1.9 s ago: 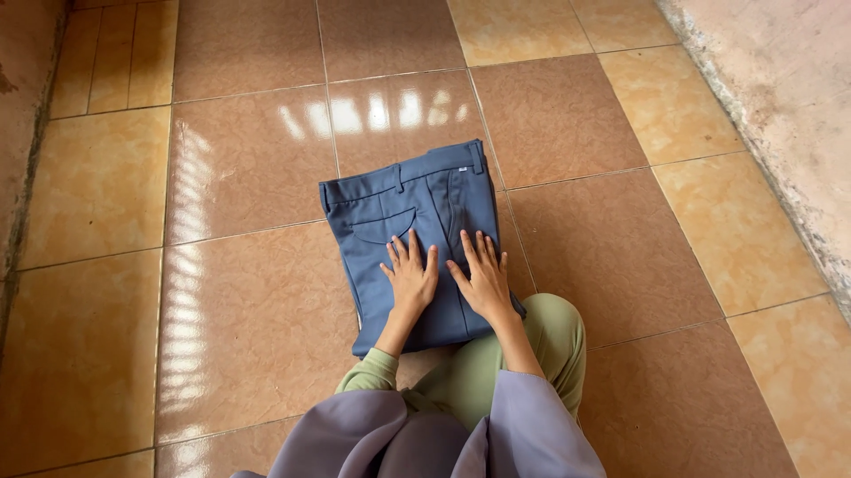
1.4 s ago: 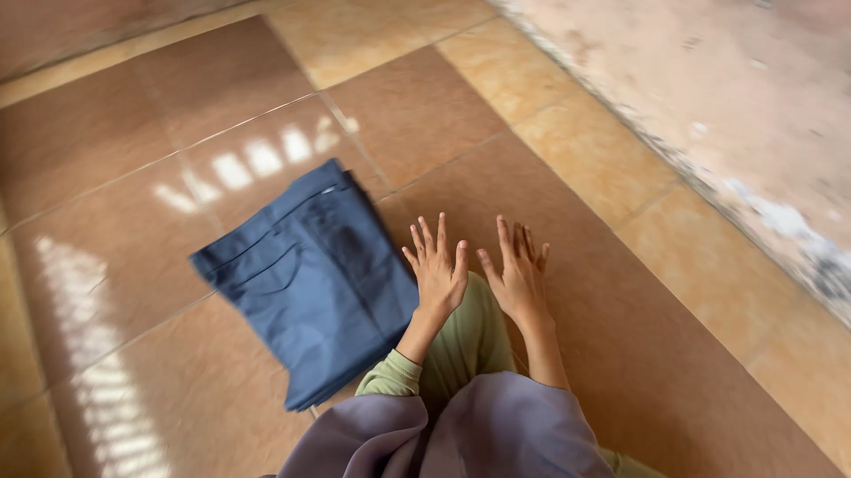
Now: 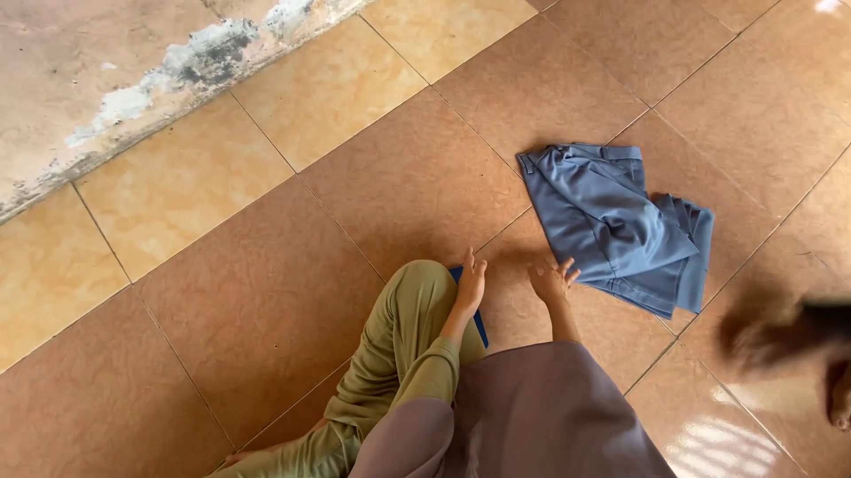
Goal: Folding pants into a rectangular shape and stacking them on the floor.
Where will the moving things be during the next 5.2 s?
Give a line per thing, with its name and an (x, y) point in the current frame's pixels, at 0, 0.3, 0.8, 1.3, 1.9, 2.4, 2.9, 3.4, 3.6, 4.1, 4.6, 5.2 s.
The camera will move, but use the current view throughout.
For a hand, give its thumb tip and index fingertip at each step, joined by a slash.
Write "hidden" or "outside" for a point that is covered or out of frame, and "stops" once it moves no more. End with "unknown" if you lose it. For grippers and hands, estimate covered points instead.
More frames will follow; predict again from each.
blue-gray pants: (622, 228) (618, 226) (486, 247) (484, 245) (406, 218) (272, 277) (263, 309) (268, 317) (262, 323) (273, 323) (290, 308) (273, 315)
left hand: (484, 259)/(468, 246) (484, 252)/(483, 248) (468, 255)/(478, 255) (470, 274)/(471, 264) (390, 274)/(390, 262) (261, 354)/(257, 339) (236, 367)/(212, 372) (234, 362)/(247, 363) (210, 365)/(223, 373) (225, 371)/(233, 356) (253, 369)/(231, 376) (228, 372)/(261, 385)
right hand: (522, 263)/(538, 256) (545, 264)/(557, 257) (481, 270)/(468, 271) (540, 233)/(539, 251) (443, 231)/(459, 230) (325, 261)/(340, 245) (316, 284)/(328, 246) (317, 341)/(286, 329) (308, 360)/(287, 359) (300, 320)/(306, 310) (323, 292)/(313, 271) (246, 358)/(225, 319)

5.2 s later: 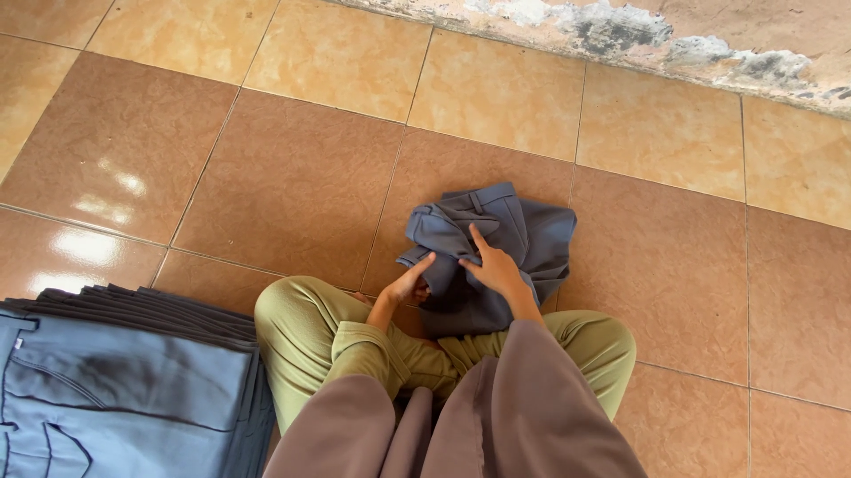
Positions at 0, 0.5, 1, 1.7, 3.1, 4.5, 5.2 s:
blue-gray pants: (489, 252) (488, 257) (491, 259) (539, 251) (493, 213) (488, 197) (479, 226)
left hand: (434, 256)/(434, 285) (423, 244)/(414, 244) (420, 256)/(413, 250) (469, 223)/(454, 213) (522, 158)/(469, 111) (411, 160)/(414, 133) (347, 232)/(332, 220)
right hand: (459, 263)/(471, 224) (533, 259)/(538, 247) (533, 257)/(541, 246) (562, 266)/(576, 263) (496, 212)/(494, 180) (564, 229)/(575, 227) (519, 280)/(521, 271)

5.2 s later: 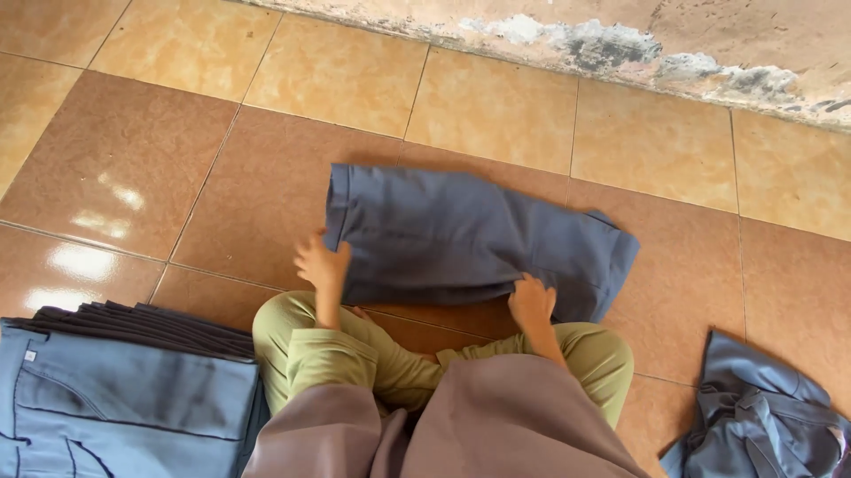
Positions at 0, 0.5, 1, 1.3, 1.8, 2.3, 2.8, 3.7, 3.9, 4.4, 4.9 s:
blue-gray pants: (476, 239) (472, 238) (456, 238) (412, 217) (402, 205) (414, 231) (454, 144) (429, 214) (425, 215) (396, 219) (420, 224)
left hand: (346, 246)/(330, 235) (435, 285)/(433, 268) (393, 216)/(398, 208) (354, 181)/(357, 170) (292, 154)/(288, 133) (291, 169)/(285, 154) (303, 127)/(242, 72) (385, 273)/(383, 254) (368, 271)/(363, 248) (364, 259)/(353, 243) (419, 302)/(418, 271)
right hand: (516, 293)/(518, 284) (518, 277)/(523, 266) (531, 281)/(540, 269) (560, 276)/(558, 273) (587, 265)/(598, 261) (607, 276)/(597, 269) (731, 230)/(738, 204) (629, 291)/(625, 304) (621, 285)/(619, 298) (620, 292)/(617, 299) (664, 289)/(662, 296)

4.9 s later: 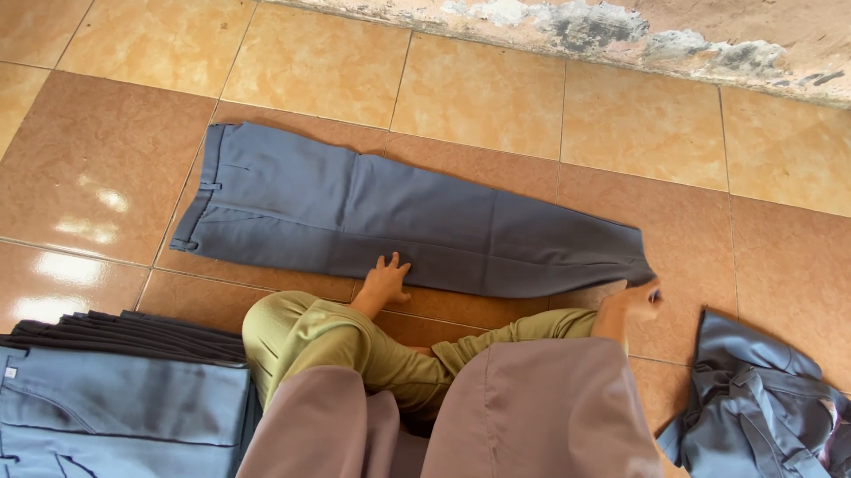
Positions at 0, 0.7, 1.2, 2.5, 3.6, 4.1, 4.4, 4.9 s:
blue-gray pants: (406, 219) (371, 214) (352, 211) (498, 232) (444, 225) (430, 223) (432, 221) (442, 231)
left hand: (408, 298)/(407, 266) (422, 250)/(420, 260) (387, 241)/(384, 227) (407, 256)/(390, 233) (411, 226)/(411, 235) (358, 227)/(349, 219) (380, 247)/(366, 239) (417, 272)/(400, 252)
right hand: (652, 274)/(651, 282) (463, 263)/(469, 260) (408, 277)/(414, 258) (621, 295)/(639, 301) (415, 252)/(409, 239) (414, 266)/(415, 244) (478, 263)/(481, 242) (475, 294)/(484, 285)

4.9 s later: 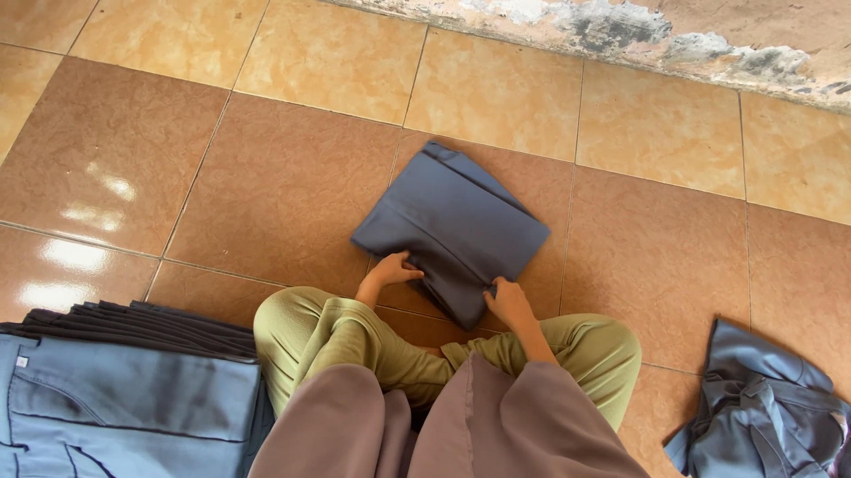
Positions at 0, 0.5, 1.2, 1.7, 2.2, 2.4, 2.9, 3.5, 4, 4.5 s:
blue-gray pants: (452, 231) (457, 234) (463, 216) (466, 216) (468, 221) (467, 223) (467, 225) (498, 226) (574, 191) (508, 228)
left hand: (426, 271)/(408, 250) (449, 328)/(437, 294) (404, 254)/(386, 244) (414, 250)/(407, 236) (425, 261)/(401, 255) (429, 261)/(406, 256) (416, 263)/(398, 265) (426, 262)/(411, 257) (425, 260)/(416, 258) (431, 266)/(425, 263)
right hand: (484, 296)/(493, 286) (507, 295)/(514, 256) (500, 271)/(508, 268) (500, 269)/(504, 257) (497, 276)/(506, 277) (499, 273)/(504, 275) (503, 277)/(530, 269) (554, 241)/(556, 238) (500, 233)/(498, 212) (466, 277)/(475, 253)

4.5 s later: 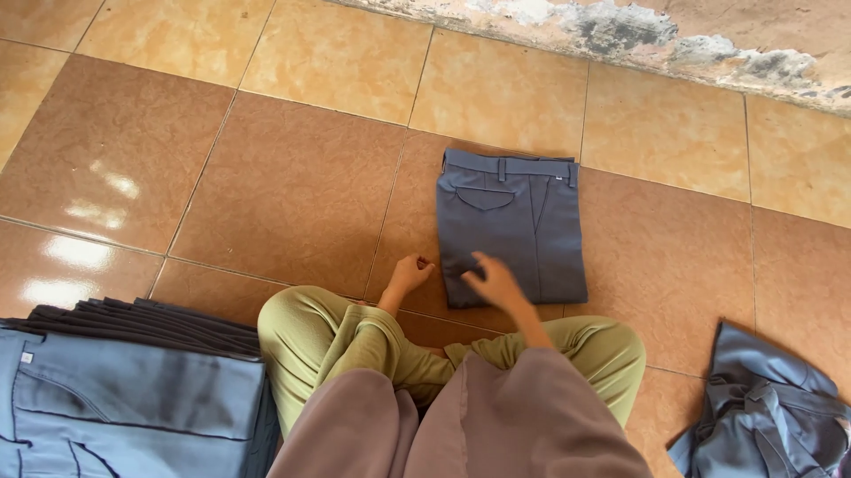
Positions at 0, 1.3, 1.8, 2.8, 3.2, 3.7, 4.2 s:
blue-gray pants: (511, 228) (474, 227) (474, 232) (478, 255) (465, 243) (243, 319) outside
left hand: (433, 266)/(427, 263) (434, 263)/(417, 250) (440, 257)/(424, 257) (438, 238)/(422, 238) (404, 242)/(386, 241) (154, 425)/(161, 407) outside
right hand: (468, 277)/(477, 253) (526, 267)/(532, 267) (521, 274)/(532, 268) (528, 255)/(535, 257) (540, 238)/(545, 233) (348, 266)/(352, 248) (106, 406)/(128, 384)

